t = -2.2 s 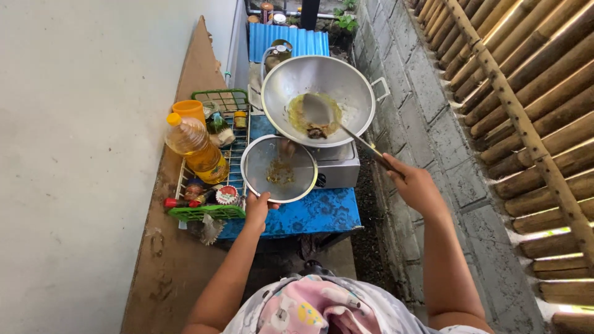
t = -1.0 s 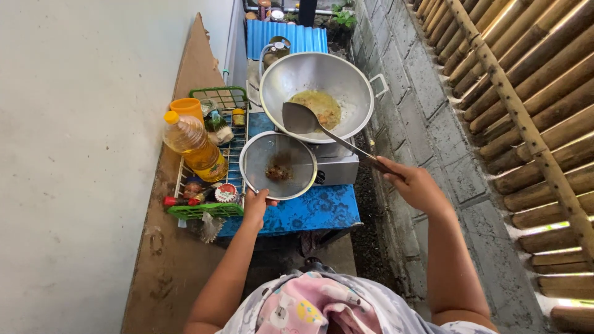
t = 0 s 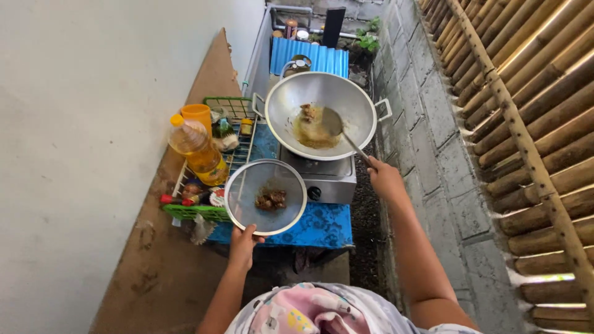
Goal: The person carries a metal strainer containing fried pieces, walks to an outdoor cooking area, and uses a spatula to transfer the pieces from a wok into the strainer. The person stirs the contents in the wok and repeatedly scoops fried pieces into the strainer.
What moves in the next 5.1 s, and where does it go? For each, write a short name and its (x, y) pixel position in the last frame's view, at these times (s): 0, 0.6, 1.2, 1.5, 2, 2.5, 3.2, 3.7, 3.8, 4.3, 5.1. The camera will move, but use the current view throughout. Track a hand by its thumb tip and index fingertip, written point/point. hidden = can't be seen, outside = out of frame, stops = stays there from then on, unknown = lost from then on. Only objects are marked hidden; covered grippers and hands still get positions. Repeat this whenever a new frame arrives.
round metal mesh strainer: (265, 197) (285, 212) (285, 231) (283, 237) (276, 244) (278, 248) (291, 245) (289, 240) (287, 242) (287, 241) (284, 248)
long metal spatula with brown handle: (348, 139) (350, 122) (361, 139) (372, 137) (390, 143) (377, 115) (377, 125) (381, 123) (380, 125) (360, 141) (361, 143)
left hand: (255, 224)/(250, 217) (284, 243)/(274, 236) (291, 264)/(278, 259) (288, 271)/(274, 262) (281, 278)/(270, 271) (283, 282)/(267, 275) (299, 278)/(275, 270) (294, 275)/(270, 267) (294, 276)/(270, 268) (293, 275)/(273, 267) (290, 281)/(267, 273)
right hand: (370, 167)/(369, 155) (379, 145)/(365, 133) (406, 151)/(388, 148) (422, 149)/(399, 142) (439, 151)/(415, 147) (410, 138)/(395, 124) (409, 145)/(397, 132) (415, 148)/(408, 135) (415, 150)/(407, 139) (389, 157)/(381, 159) (407, 160)/(393, 156)

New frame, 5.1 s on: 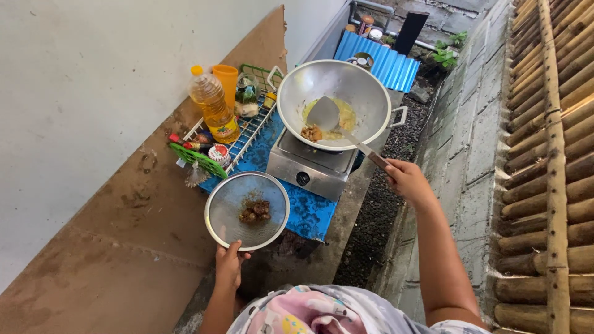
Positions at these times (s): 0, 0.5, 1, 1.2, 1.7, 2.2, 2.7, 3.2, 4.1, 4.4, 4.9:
long metal spatula with brown handle: (348, 136) (346, 142) (343, 127) (360, 116) (368, 129) (344, 140) (348, 135) (342, 133) (360, 118) (368, 126) (345, 140)
left hand: (238, 241)/(225, 228) (243, 239)/(237, 229) (243, 240)/(234, 228) (239, 241)/(227, 229) (242, 243)/(230, 229) (235, 249)/(223, 238) (234, 253)/(218, 241) (238, 253)/(226, 241) (242, 252)/(226, 238) stops
right hand: (388, 168)/(377, 161) (385, 179)/(378, 169) (366, 159)/(365, 152) (378, 152)/(377, 139) (391, 149)/(387, 146) (375, 149)/(369, 152) (374, 153)/(366, 149) (367, 167)/(363, 157) (382, 156)/(382, 141) (387, 152)/(387, 143) (379, 152)/(371, 150)

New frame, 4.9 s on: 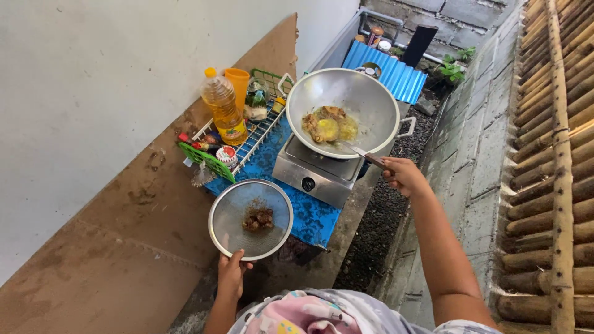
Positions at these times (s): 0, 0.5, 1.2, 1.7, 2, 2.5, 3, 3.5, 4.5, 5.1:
round metal mesh strainer: (251, 220) (253, 220) (258, 220) (260, 219) (261, 219) (257, 215) (256, 220) (264, 218) stops
long metal spatula with brown handle: (352, 148) (350, 139) (360, 128) (364, 141) (354, 134) (351, 139) (385, 139) (360, 138) (374, 146) (380, 146)
left hand: (242, 250)/(229, 235) (243, 251)/(231, 237) (249, 250)/(236, 235) (250, 249)/(237, 235) (251, 249)/(238, 234) (247, 245)/(235, 232) (246, 250)/(239, 240) (254, 247)/(240, 234) stops
right hand: (385, 161)/(377, 158) (382, 162)/(376, 154) (388, 166)/(387, 150) (390, 173)/(388, 160) (380, 169)/(378, 154) (379, 180)/(373, 162) (402, 170)/(404, 155) (373, 179)/(374, 180) (384, 189)/(386, 183) (388, 188)/(390, 184)

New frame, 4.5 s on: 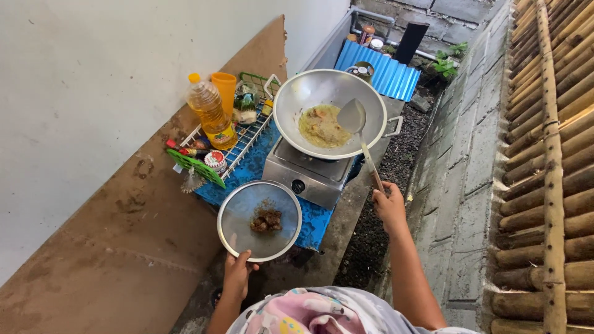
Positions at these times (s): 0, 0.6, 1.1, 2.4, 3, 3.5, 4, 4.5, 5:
round metal mesh strainer: (259, 221) (258, 221) (257, 221) (256, 220) (248, 224) (247, 228) (246, 228) (249, 222) (247, 213)
long metal spatula with brown handle: (364, 148) (370, 148) (370, 148) (371, 148) (368, 139) (340, 149) (338, 149) (334, 147) (330, 146)
left hand: (249, 251)/(235, 236) (247, 251)/(234, 238) (246, 252)/(235, 237) (245, 249)/(232, 236) (239, 255)/(233, 244) (239, 259)/(233, 250) (237, 258)/(231, 249) (240, 253)/(226, 238) (238, 243)/(229, 232)
right hand: (375, 191)/(377, 185) (380, 190)/(382, 186) (380, 192)/(382, 186) (383, 189)/(384, 184) (399, 157)/(388, 156) (369, 161)/(359, 158) (368, 166)/(359, 161) (364, 169)/(354, 160) (360, 173)/(350, 166)

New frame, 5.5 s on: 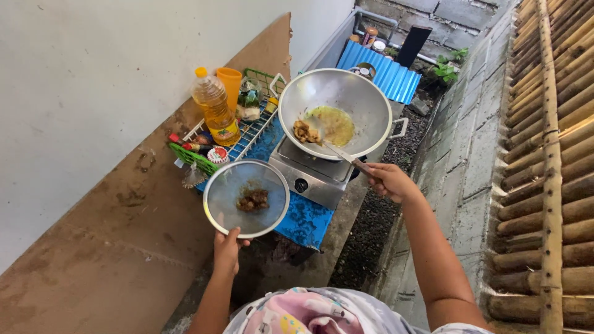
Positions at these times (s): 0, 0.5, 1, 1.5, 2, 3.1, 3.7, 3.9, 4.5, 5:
round metal mesh strainer: (246, 199) (263, 142) (296, 140) (269, 142) (254, 149) (274, 159) (261, 147) (288, 109) (307, 90) (313, 87)
long metal spatula with brown handle: (335, 150) (360, 127) (341, 140) (365, 122) (346, 137) (338, 154) (324, 155) (347, 129) (395, 111) (385, 120)
left hand: (237, 229)/(222, 214) (254, 170)/(248, 157) (277, 163)/(272, 154) (256, 168)/(248, 158) (244, 174)/(233, 166) (264, 178)/(252, 171) (247, 169)/(239, 158) (275, 124)/(269, 121) (293, 109)/(289, 105) (299, 105)/(295, 100)
right hand: (370, 170)/(361, 164) (403, 157)/(395, 145) (388, 180)/(383, 160) (379, 150)/(381, 141) (368, 155)/(364, 153) (373, 179)/(369, 168) (377, 179)/(368, 168) (389, 162)/(381, 146) (413, 158)/(415, 144) (406, 166)/(407, 152)

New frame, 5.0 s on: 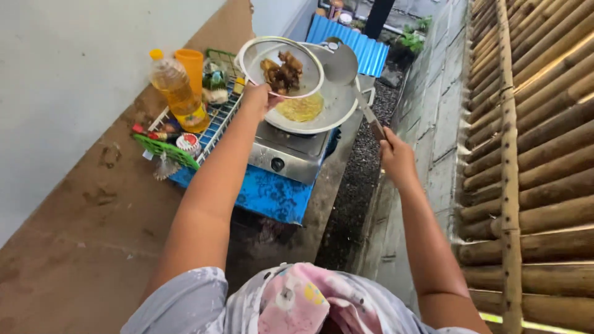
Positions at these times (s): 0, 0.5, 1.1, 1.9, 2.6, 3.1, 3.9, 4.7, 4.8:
round metal mesh strainer: (281, 68) (273, 69) (272, 56) (278, 58) (273, 62) (283, 71) (286, 64) (288, 70) (293, 72)
long metal spatula with brown handle: (359, 97) (341, 97) (368, 100) (356, 115) (350, 114) (343, 115) (346, 121) (346, 129) (347, 127)
left hand: (269, 88)/(264, 83) (259, 89)/(250, 80) (256, 77)/(248, 69) (257, 82)/(251, 76) (261, 88)/(254, 83) (266, 89)/(260, 86) (264, 83)/(255, 77) (268, 93)/(261, 83) (274, 90)/(265, 83)
right hand: (383, 143)/(383, 128) (373, 148)/(372, 130) (384, 156)/(387, 141) (375, 162)/(377, 150) (362, 153)/(363, 143) (360, 154)/(360, 144) (363, 159)/(364, 149) (364, 164)/(364, 154) (365, 165)/(366, 154)

